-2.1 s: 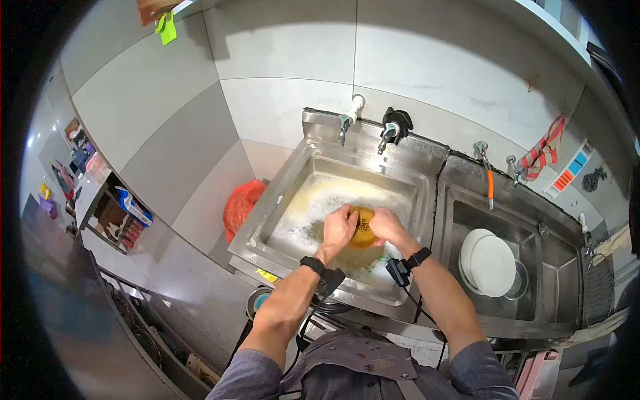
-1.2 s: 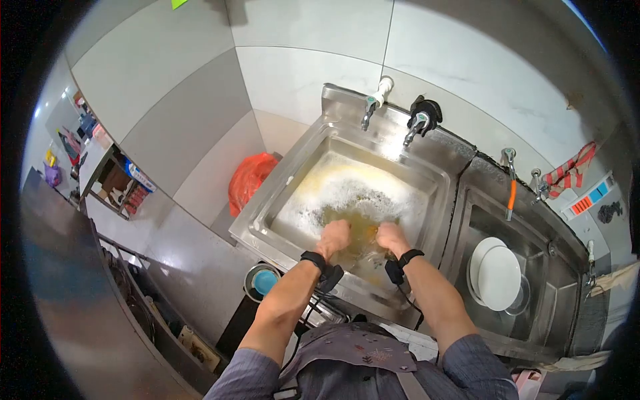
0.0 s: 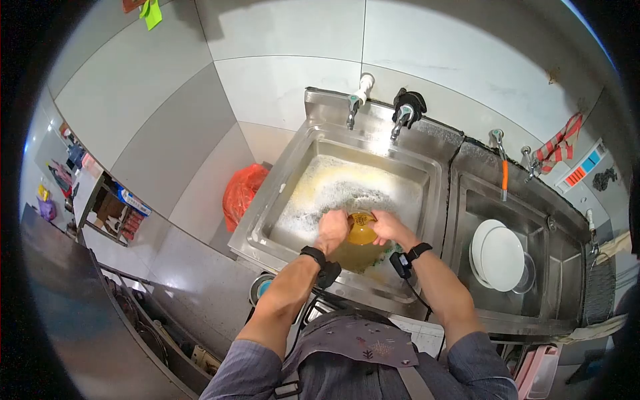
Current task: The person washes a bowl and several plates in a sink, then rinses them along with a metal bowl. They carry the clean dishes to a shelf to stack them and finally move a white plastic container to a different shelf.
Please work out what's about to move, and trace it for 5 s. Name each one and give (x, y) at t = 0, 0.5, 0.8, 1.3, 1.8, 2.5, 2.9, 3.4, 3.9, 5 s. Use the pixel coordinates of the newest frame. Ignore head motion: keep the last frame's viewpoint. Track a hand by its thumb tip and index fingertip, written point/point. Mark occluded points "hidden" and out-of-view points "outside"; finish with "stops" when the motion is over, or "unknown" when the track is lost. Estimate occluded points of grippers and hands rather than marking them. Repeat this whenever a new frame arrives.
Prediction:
amber glass bowl: (361, 228) (366, 239) (366, 220) (482, 236) (470, 286) (473, 279) hidden hidden hidden hidden
left hand: (351, 221)/(345, 220) (342, 238)/(339, 237) (344, 230)/(345, 228) (356, 251)/(356, 238) (372, 266)/(371, 265) (359, 252)/(359, 247) (325, 250)/(322, 244) (318, 242)/(316, 239) (307, 228)/(310, 224) (310, 230)/(308, 227)
right hand: (371, 223)/(370, 223) (379, 237)/(379, 233) (381, 217)/(378, 203) (489, 232)/(490, 223) (473, 278)/(474, 281) (472, 268)/(471, 267) (390, 228)/(384, 226) (363, 263)/(362, 261) (308, 259)/(305, 259) (388, 233)/(393, 235)

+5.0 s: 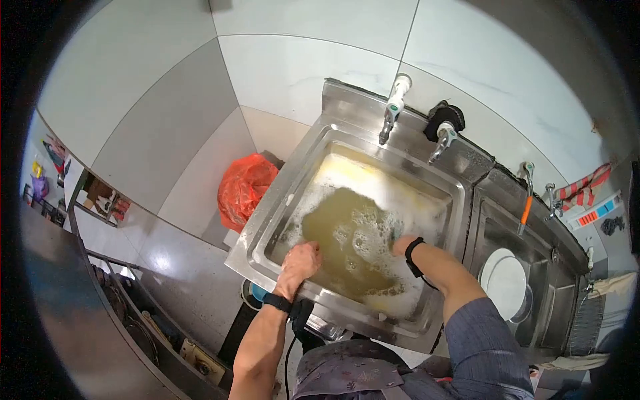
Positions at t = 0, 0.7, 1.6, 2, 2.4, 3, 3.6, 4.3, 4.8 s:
amber glass bowl: hidden hidden hidden hidden hidden hidden (474, 329) (481, 320) (512, 318)
amber glass bowl: (469, 325) (469, 325) (469, 325) (469, 325) (469, 325) (469, 325) (469, 325) (461, 319) (501, 317)
green and white striped cloth: hidden (386, 282) (447, 259) (458, 251) stops
left hand: (321, 253)/(317, 248) (376, 290)/(383, 276) (444, 270)/(444, 255) (370, 291)/(364, 290) (350, 273)/(348, 274) (379, 243)/(396, 263) (448, 298)/(443, 272) (467, 309)/(463, 305) (515, 307)/(503, 304)
right hand: (398, 251)/(403, 253) (401, 286)/(399, 284) (463, 239)/(458, 233) (342, 275)/(337, 280) (381, 249)/(381, 248) (385, 242)/(390, 261) (487, 285)/(484, 280) (483, 315)/(480, 314) (509, 315)/(506, 318)

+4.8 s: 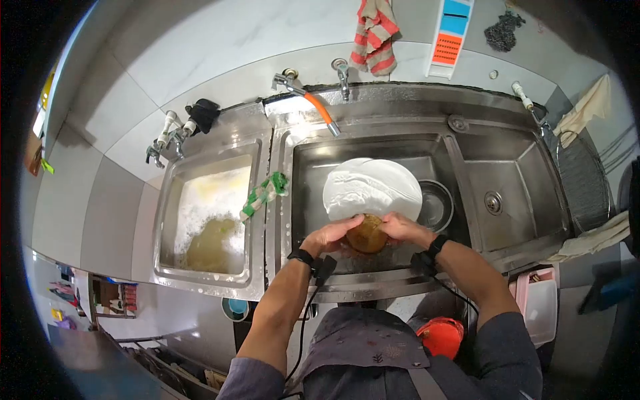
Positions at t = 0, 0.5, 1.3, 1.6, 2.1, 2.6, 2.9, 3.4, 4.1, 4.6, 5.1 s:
amber glass bowl: (368, 233) (395, 195) (405, 186) (396, 203) (382, 187) (411, 234) (424, 246) (506, 284) (542, 321) (552, 342) (564, 341)
amber glass bowl: (364, 237) (359, 211) (363, 205) (348, 198) (346, 163) (384, 204) (411, 235) (488, 266) (536, 316) (550, 342) (563, 341)
left hand: (364, 218)/(364, 220) (352, 210)/(348, 199) (356, 206)/(365, 198) (346, 195)/(339, 183) (329, 168)/(340, 145) (378, 189)/(382, 180) (401, 206)/(409, 207) (482, 262)/(490, 244) (544, 318)/(545, 310) (554, 305)/(562, 302) (553, 311)/(556, 313)
right hand: (381, 230)/(384, 235) (410, 195)/(415, 189) (417, 190)/(419, 172) (412, 202)/(418, 187) (388, 189)/(383, 165) (420, 213)/(425, 191) (423, 233)/(419, 234) (488, 261)/(483, 255) (534, 322)/(533, 317) (558, 344)/(559, 340) (569, 342)/(568, 339)

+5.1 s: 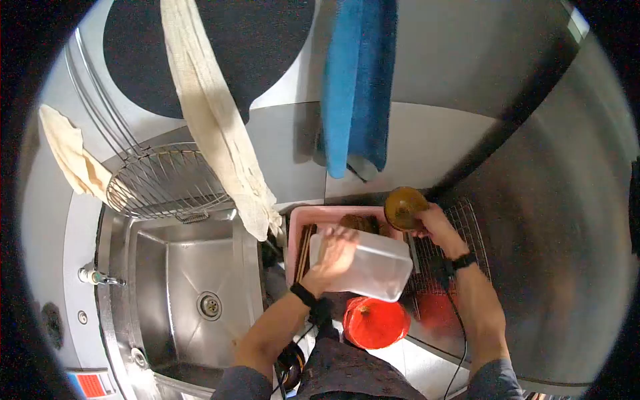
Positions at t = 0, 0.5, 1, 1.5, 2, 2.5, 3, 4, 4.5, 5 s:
amber glass bowl: (406, 209) (344, 221) (343, 230) hidden hidden hidden hidden hidden hidden hidden
amber glass bowl: (405, 211) (345, 224) (346, 232) hidden hidden hidden hidden hidden hidden hidden
white plastic container: (362, 264) (357, 283) (346, 275) (348, 245) (356, 255) (346, 274) stops
left hand: (350, 246)/(355, 234) (348, 274)/(348, 261) (333, 261)/(331, 252) (328, 222)/(330, 217) (338, 242)/(340, 225) (326, 329)/(321, 320) outside outside outside outside
right hand: (412, 212)/(406, 208) (357, 224)/(358, 219) (349, 228)/(352, 214) (385, 207)/(388, 210) (395, 234)/(395, 229) (369, 271)/(365, 267) outside outside outside outside

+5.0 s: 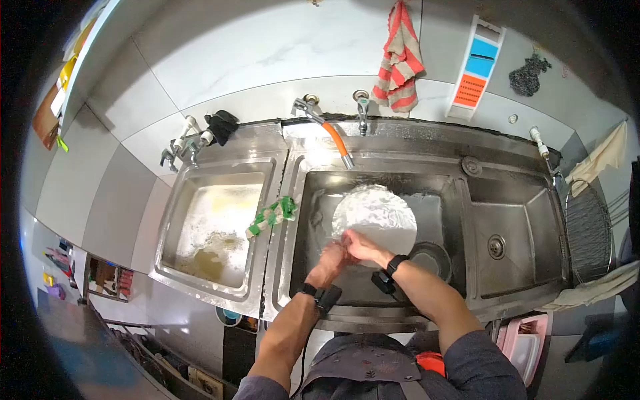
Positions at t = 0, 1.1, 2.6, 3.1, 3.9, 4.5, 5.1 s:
round white plate: (376, 227) (389, 221) (389, 228) (380, 228) (264, 275) (261, 283) (260, 283)
left hand: (352, 249)/(351, 244) (363, 241)/(367, 240) (392, 215)/(372, 215) (379, 217)/(355, 216) (237, 304)/(239, 308) (240, 277)/(232, 282) (333, 250)/(334, 249)
right hand: (345, 244)/(343, 238) (415, 206)/(420, 202) (389, 246)/(383, 253) (383, 249)/(372, 255) (282, 258)/(289, 252) (342, 223)/(343, 222) (372, 218)/(374, 209)

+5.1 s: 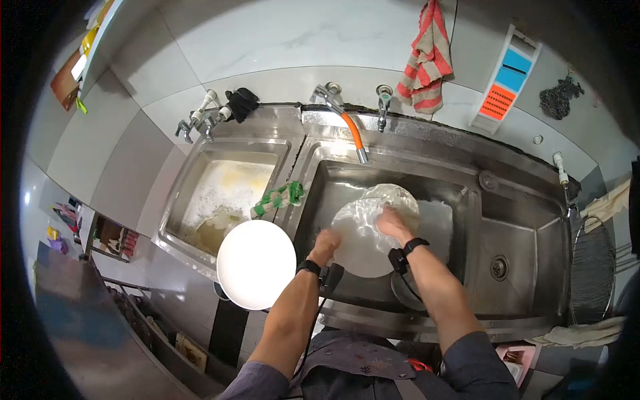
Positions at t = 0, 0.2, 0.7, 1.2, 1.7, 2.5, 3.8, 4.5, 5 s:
round white plate: (364, 238) (363, 240) (369, 242) (367, 240) (372, 244) (389, 238) (395, 238) (323, 237) (234, 273)
left hand: (335, 242)/(337, 241) (334, 240)/(332, 239) (335, 242)/(330, 240) (338, 246)/(336, 241) (349, 239)/(350, 242) (367, 249)/(364, 246) (366, 231)/(364, 240) (299, 216)/(299, 232) (215, 285)/(218, 282)
right hand: (379, 217)/(382, 207) (352, 224)/(349, 215) (404, 231)/(403, 230) (357, 261)/(346, 242) (406, 243)/(407, 235) (420, 231)/(426, 217) (427, 247)/(430, 252) (361, 242)/(357, 244) (282, 248)/(283, 243)

